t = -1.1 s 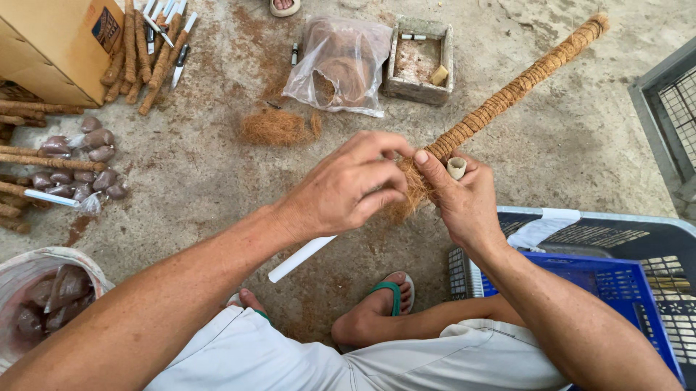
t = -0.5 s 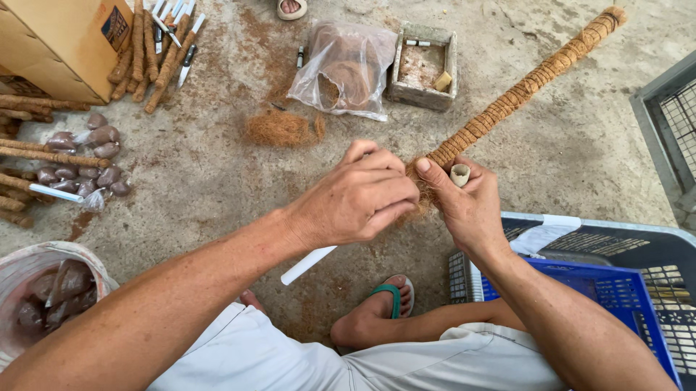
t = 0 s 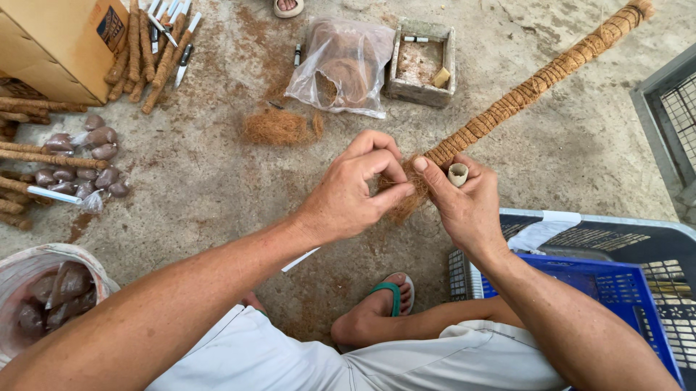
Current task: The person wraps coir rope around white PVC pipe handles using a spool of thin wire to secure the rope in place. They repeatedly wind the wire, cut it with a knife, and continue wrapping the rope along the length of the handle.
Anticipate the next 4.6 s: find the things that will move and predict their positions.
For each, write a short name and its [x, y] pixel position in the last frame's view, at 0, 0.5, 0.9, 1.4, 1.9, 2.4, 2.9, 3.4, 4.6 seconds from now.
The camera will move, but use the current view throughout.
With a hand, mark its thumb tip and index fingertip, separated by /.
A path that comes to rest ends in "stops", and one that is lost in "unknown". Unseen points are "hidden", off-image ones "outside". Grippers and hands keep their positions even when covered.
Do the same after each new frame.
coir-wrapped white PVC pipe: [444, 152] [445, 151] [440, 153] [435, 155] [440, 154] [425, 140] [423, 136] [431, 154] [313, 142]
small tube spool of thin wire: [458, 174] [458, 175] [456, 178] [455, 179] [457, 178] [464, 185] [474, 201] [455, 220] [453, 265]
left hand: [408, 192]/[398, 185] [411, 182]/[394, 173] [410, 176]/[400, 148] [403, 179]/[415, 152] [418, 198]/[415, 154] [398, 171]/[407, 145] [396, 166]/[406, 143] [410, 187]/[411, 155] [321, 144]/[322, 128]
right hand: [421, 163]/[427, 181] [421, 162]/[423, 176] [427, 163]/[427, 182] [408, 181]/[418, 174] [411, 176]/[422, 177] [434, 176]/[422, 173] [416, 192]/[429, 162] [410, 188]/[421, 187] [404, 235]/[407, 220]

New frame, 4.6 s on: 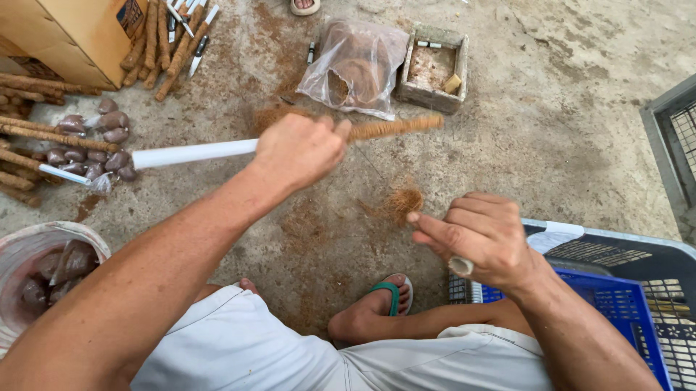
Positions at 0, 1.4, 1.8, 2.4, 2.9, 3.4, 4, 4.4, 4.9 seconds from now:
coir-wrapped white PVC pipe: [326, 136] [403, 199] [339, 79] [288, 66] [298, 126] [330, 166] [376, 211] [370, 101] [317, 62]
small tube spool of thin wire: [461, 265] [434, 172] [434, 176] [430, 240] [466, 265] [533, 193] [513, 144] [448, 163] [473, 186]
left hand: [334, 138]/[336, 122] [385, 213]/[394, 211] [330, 94]/[330, 96] [284, 85]/[276, 86] [316, 127]/[311, 125] [337, 190]/[346, 187] [376, 228]/[383, 224] [358, 120]/[357, 109] [314, 72]/[304, 72]
right hand: [414, 232]/[418, 218] [409, 163]/[410, 167] [405, 166]/[406, 174] [395, 213]/[397, 208] [434, 205]/[428, 199] [500, 142]/[502, 140] [475, 125]/[476, 129] [417, 156]/[419, 164] [435, 167]/[442, 189]

